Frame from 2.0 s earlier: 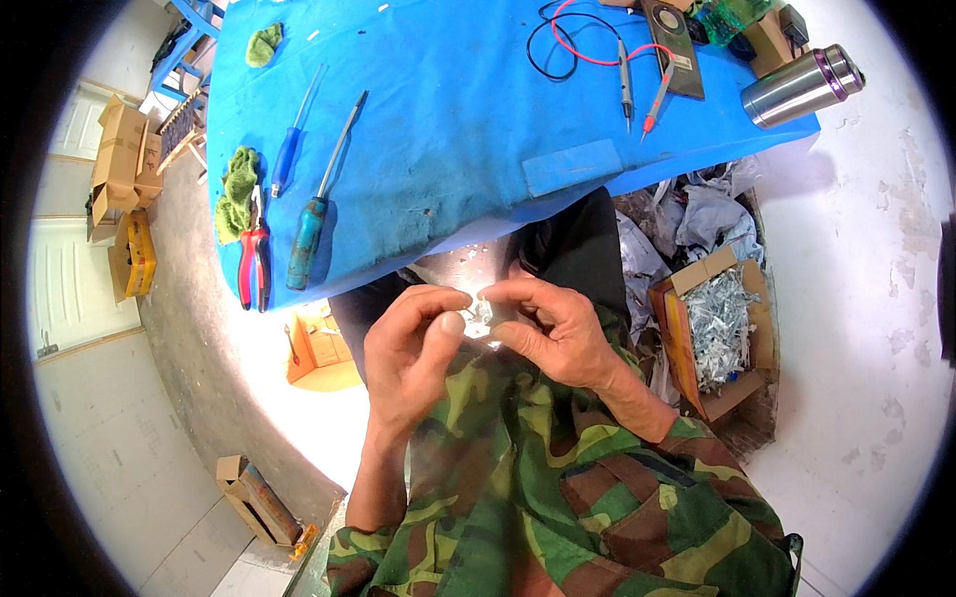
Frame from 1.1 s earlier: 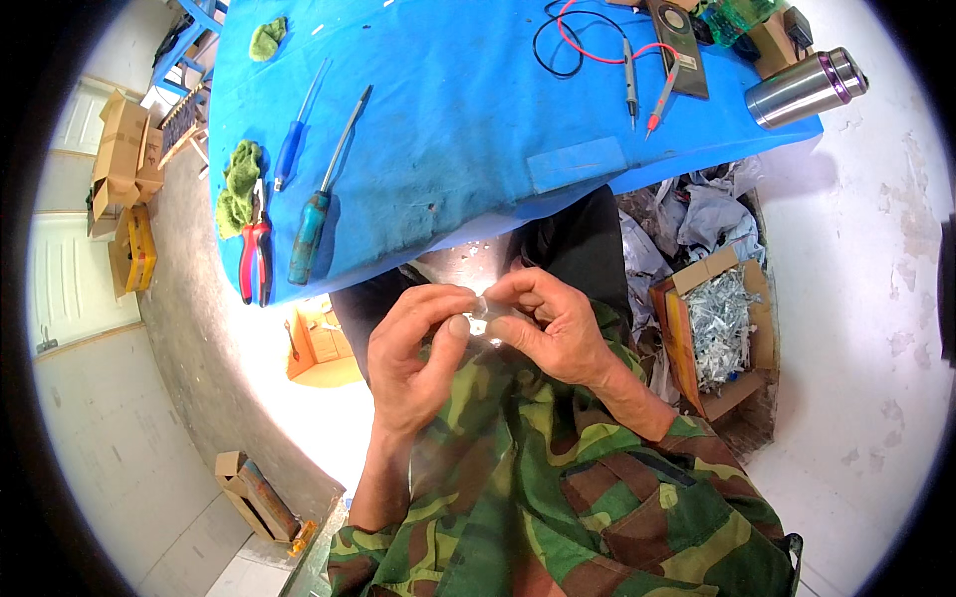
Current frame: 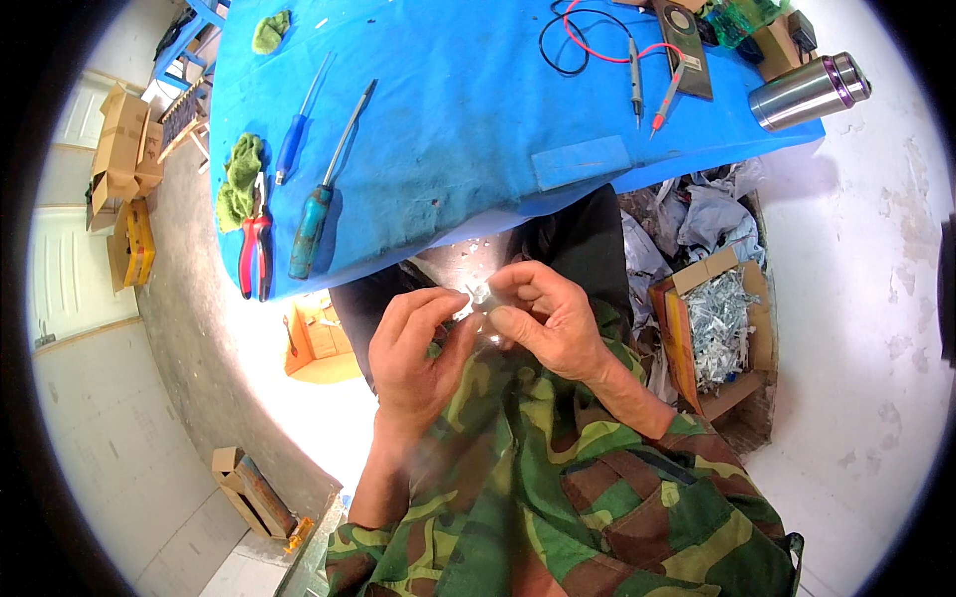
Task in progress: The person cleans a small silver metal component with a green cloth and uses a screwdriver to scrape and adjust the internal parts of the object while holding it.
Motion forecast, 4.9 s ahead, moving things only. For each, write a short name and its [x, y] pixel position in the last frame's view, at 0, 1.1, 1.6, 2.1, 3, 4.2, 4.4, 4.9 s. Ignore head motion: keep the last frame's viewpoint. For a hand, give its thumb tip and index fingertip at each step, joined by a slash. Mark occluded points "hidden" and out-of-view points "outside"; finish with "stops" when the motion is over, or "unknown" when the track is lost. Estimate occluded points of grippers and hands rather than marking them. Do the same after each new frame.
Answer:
small silver cylindrical metal component: [478, 298] [496, 321] [482, 313] [476, 314] [475, 320] [496, 305] [504, 304] [499, 317]
left hand: [468, 320]/[460, 302] [466, 323]/[463, 304] [463, 325]/[464, 312] [463, 326]/[459, 314] [456, 326]/[457, 319] [441, 327]/[436, 323] [453, 323]/[444, 320] [473, 319]/[473, 304]
right hand: [493, 317]/[489, 285] [503, 312]/[475, 306] [495, 318]/[473, 309] [488, 321]/[472, 310] [485, 329]/[475, 310] [508, 315]/[493, 298] [512, 311]/[491, 301] [509, 308]/[476, 302]

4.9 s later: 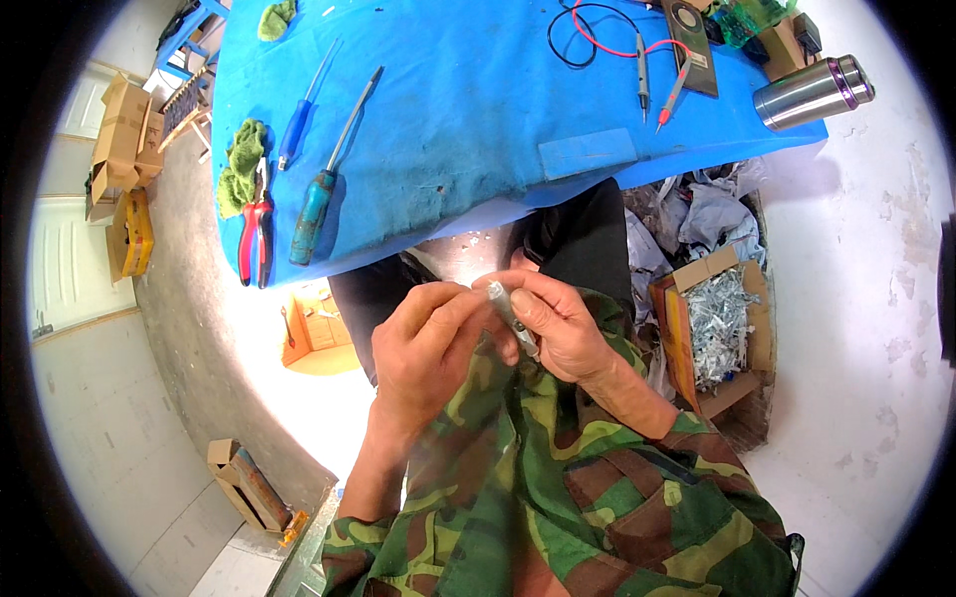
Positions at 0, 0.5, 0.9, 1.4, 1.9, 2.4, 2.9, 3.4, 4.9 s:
small silver cylindrical metal component: [503, 306] [492, 309] [487, 309] [488, 310] [487, 310] [485, 317] [483, 329] [497, 310] [485, 312]
left hand: [477, 307]/[478, 291] [468, 316]/[475, 302] [461, 320]/[470, 308] [469, 318]/[467, 311] [467, 323]/[471, 307] [460, 331]/[463, 318] [452, 322]/[450, 320] [398, 308]/[400, 314] [468, 311]/[467, 311]
right hand: [513, 296]/[479, 291] [500, 306]/[476, 296] [492, 318]/[472, 307] [492, 323]/[483, 296] [489, 323]/[481, 300] [485, 331]/[477, 306] [486, 344]/[475, 317] [501, 322]/[482, 300] [497, 320]/[479, 296]

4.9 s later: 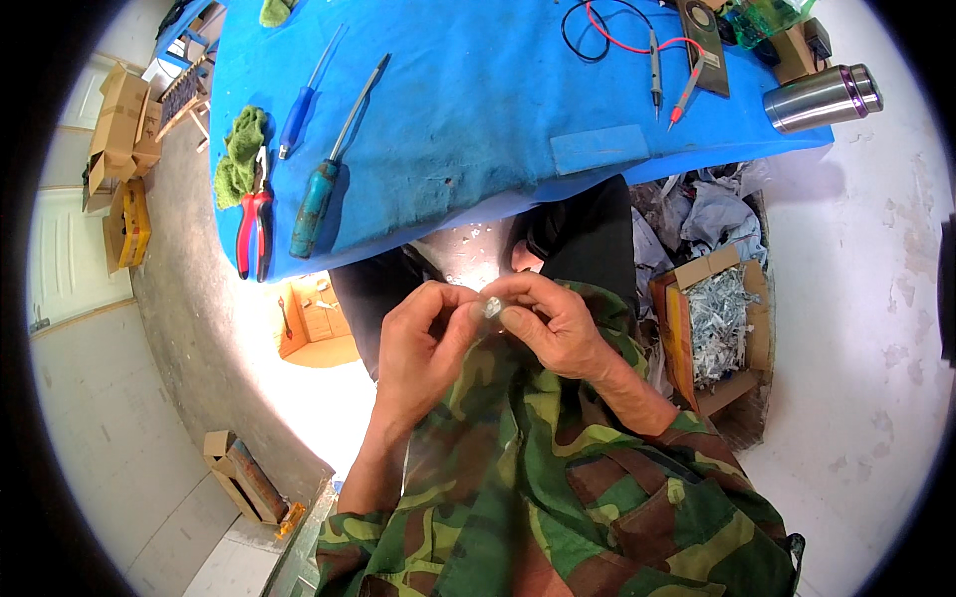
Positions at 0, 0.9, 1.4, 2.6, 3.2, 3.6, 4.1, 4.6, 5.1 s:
small silver cylindrical metal component: [491, 309] [482, 296] [519, 283] [511, 289] [482, 306] [484, 301] [479, 320] [478, 333] [481, 337]
left hand: [475, 308]/[473, 308] [467, 307]/[463, 306] [462, 297]/[454, 295] [471, 319]/[470, 291] [465, 323]/[456, 296] [470, 317]/[458, 300] [468, 334]/[457, 326] [467, 347]/[456, 342] [475, 351]/[464, 349]
right hand: [504, 317]/[485, 292] [496, 296]/[488, 278] [527, 275]/[508, 260] [530, 300]/[529, 246] [497, 314]/[498, 295] [494, 315]/[499, 291] [490, 334]/[498, 315] [486, 343]/[493, 326] [489, 347]/[495, 329]

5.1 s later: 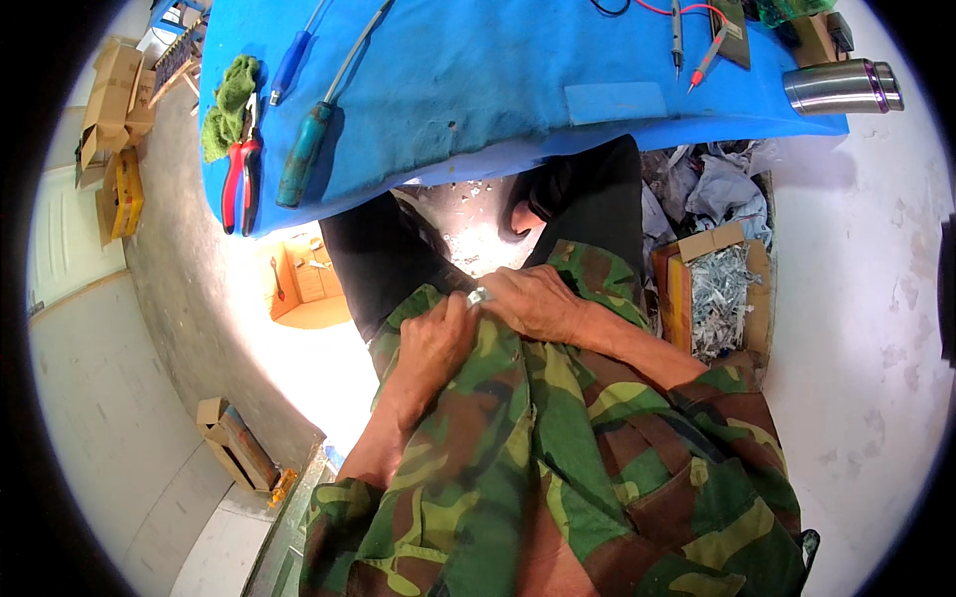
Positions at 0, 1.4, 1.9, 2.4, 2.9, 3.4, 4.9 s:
small silver cylindrical metal component: [478, 297] [481, 266] [480, 265] [496, 262] stops
small white plastic insert: hidden hidden hidden [450, 278] [444, 272] [437, 266] [429, 262]
left hand: [472, 311]/[459, 310] [477, 282]/[466, 280] [477, 282]/[466, 270] [464, 281]/[454, 265] [472, 268]/[467, 269] [461, 259]/[464, 266] [456, 257]/[458, 254]
right hand: [486, 308]/[493, 289] [484, 279]/[495, 262] [485, 274]/[494, 258] [500, 267]/[500, 248] [493, 274]/[492, 252] [485, 280]/[486, 252] [486, 275]/[487, 246]

